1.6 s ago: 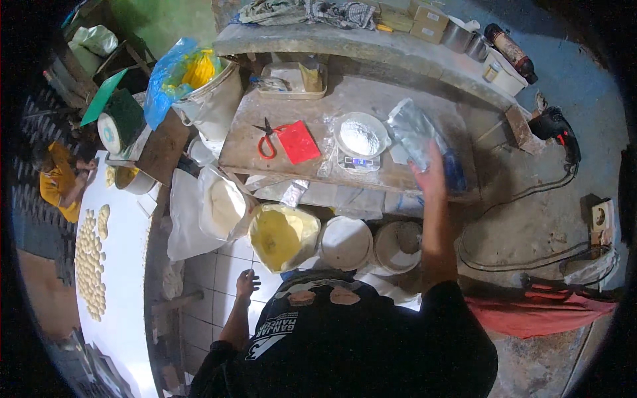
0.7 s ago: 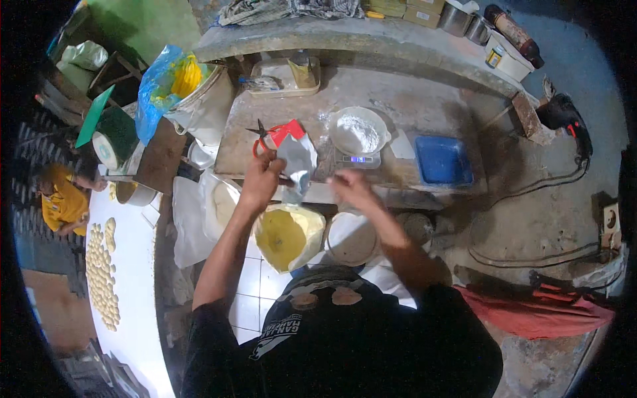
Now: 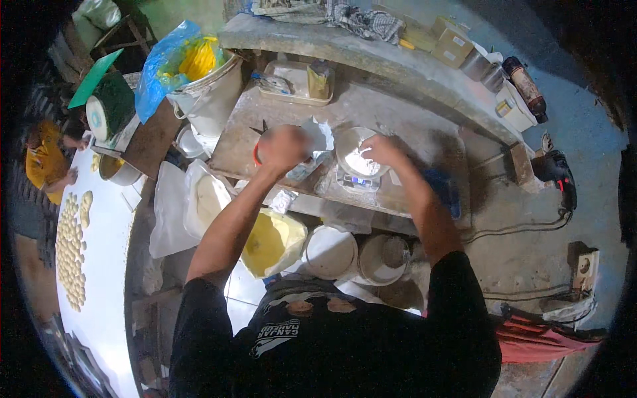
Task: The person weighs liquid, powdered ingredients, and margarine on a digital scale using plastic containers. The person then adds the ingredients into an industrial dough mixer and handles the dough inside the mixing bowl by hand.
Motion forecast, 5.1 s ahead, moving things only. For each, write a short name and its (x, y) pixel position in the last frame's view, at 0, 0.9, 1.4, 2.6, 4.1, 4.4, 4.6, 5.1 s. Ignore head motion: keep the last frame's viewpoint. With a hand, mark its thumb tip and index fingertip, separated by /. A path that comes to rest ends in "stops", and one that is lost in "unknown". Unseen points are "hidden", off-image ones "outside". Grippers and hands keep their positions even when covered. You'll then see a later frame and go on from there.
small powder-coated spoon: (364, 152) (328, 114) (353, 118) (319, 129) (374, 133) (371, 137) (373, 137) (324, 122)
left hand: (300, 139)/(299, 142) (313, 132)/(309, 140) (301, 132)/(297, 140) (311, 135)/(306, 141) stops
right hand: (363, 155)/(359, 148) (328, 123)/(324, 116) (345, 121)/(342, 112) (323, 133)/(319, 123) (373, 136)/(373, 130) (372, 141)/(371, 133) (374, 141)/(372, 133) (325, 128)/(322, 118)

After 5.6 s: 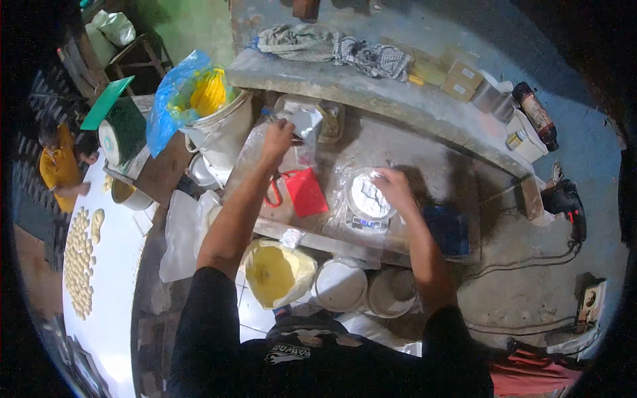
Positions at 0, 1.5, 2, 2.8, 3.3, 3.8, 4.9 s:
silver foil pouch: (303, 131) (317, 197) (314, 201) (318, 191) (321, 186) (326, 188) (307, 137)
small powder-coated spoon: (374, 179) hidden hidden (336, 176) (381, 173) (336, 168) (384, 190)
left hand: (294, 126)/(297, 128) (312, 180)/(311, 181) (312, 182)/(310, 181) (311, 177)/(308, 179) (309, 175)/(307, 178) (318, 173)/(314, 178) (290, 124)/(295, 127)
right hand: (374, 180)/(376, 171) (328, 186)/(326, 184) (322, 186)/(322, 184) (346, 173)/(339, 167) (389, 173)/(382, 168) (339, 166)/(337, 162) (383, 193)/(386, 188)

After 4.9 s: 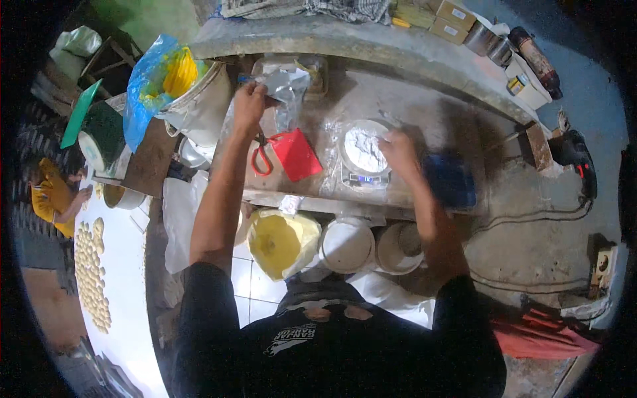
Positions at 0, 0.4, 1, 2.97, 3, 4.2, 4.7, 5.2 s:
silver foil pouch: (286, 97) (284, 73) (290, 68) stops
round translucent plastic container: (366, 147) (366, 147) (374, 147) outside outside (304, 393) (347, 330) (386, 166)
small powder-coated spoon: (379, 142) (392, 149) hidden hidden hidden hidden hidden hidden
left hand: (266, 86)/(272, 88) (264, 56)/(269, 56) (262, 104)/(259, 100) (232, 363)/(230, 360) (230, 365)/(228, 362) (218, 369)/(219, 367) (229, 332)/(230, 332) (230, 303)/(232, 301)
right hand: (379, 146)/(381, 140) (392, 158)/(394, 146) (401, 146)/(404, 139) outside outside (307, 397)/outside (364, 339)/(367, 338) (417, 185)/(423, 178)

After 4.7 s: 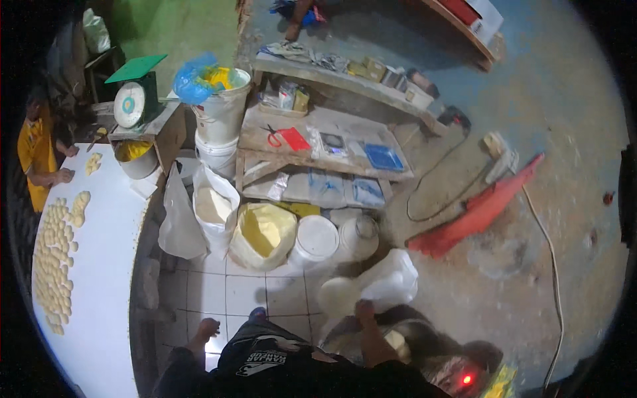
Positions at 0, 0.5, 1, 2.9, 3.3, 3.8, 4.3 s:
round translucent plastic container: (338, 297) (342, 153) (328, 143) hidden hidden hidden (331, 137)
left hand: (220, 323)/(220, 326) (226, 277)/(226, 278) (254, 289)/(253, 291) (261, 342)/(258, 343) (259, 343)/(262, 346) (267, 336)/(270, 340) (262, 330)/(263, 333)
right hand: (357, 301)/(359, 301) (363, 158)/(366, 155) (347, 143)/(347, 144) (269, 248)/(269, 250) (270, 247)/(271, 246) (268, 250)/(271, 248) (274, 232)/(278, 231)

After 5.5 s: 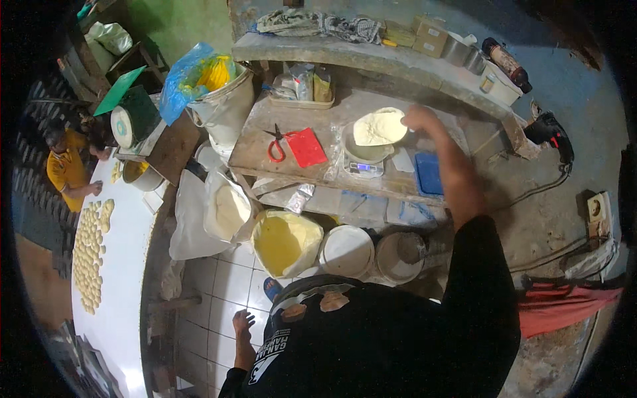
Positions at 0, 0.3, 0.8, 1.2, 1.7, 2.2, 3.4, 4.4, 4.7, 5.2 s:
large metal scoop: (380, 127) (376, 131) (383, 128) (397, 133) (403, 135) (402, 132) (387, 128) (384, 134) stops
left hand: (244, 311)/(246, 310) (254, 325)/(254, 322) (250, 320)/(251, 319) (246, 321)/(246, 320) (243, 320)/(243, 320) (247, 326)/(248, 325) (236, 315)/(236, 314) (244, 326)/(246, 325) (246, 328)/(247, 327) (241, 320)/(242, 319)
right hand: (403, 121)/(407, 122) (400, 117)/(400, 115) (406, 112)/(406, 110) (421, 128)/(424, 128) (425, 135)/(429, 137) (422, 130)/(426, 131) (409, 131)/(412, 139) (407, 125)/(412, 125) (409, 133)/(412, 140) (410, 126)/(414, 128)

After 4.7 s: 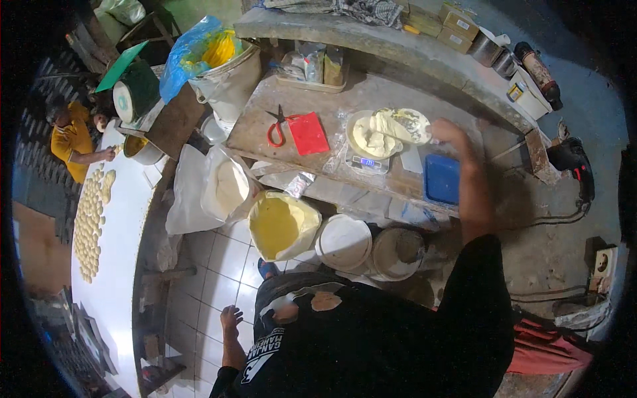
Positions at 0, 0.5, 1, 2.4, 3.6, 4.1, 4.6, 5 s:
large metal scoop: (402, 126) (403, 127) (400, 131) (392, 128) (379, 149) (290, 233) (297, 249) hidden
left hand: (233, 306)/(234, 305) (229, 299)/(231, 297) (235, 313)/(236, 312) (234, 306)/(236, 305) (226, 306)/(228, 305) (216, 302)/(220, 303) (214, 311)/(218, 314) (227, 307)/(228, 309)
right hand: (425, 131)/(428, 139) (428, 123)/(432, 125) (424, 135)/(426, 138) (420, 122)/(424, 119) (410, 152)/(411, 157) (304, 239)/(310, 236) (303, 250)/(306, 250) (308, 258)/(309, 255)

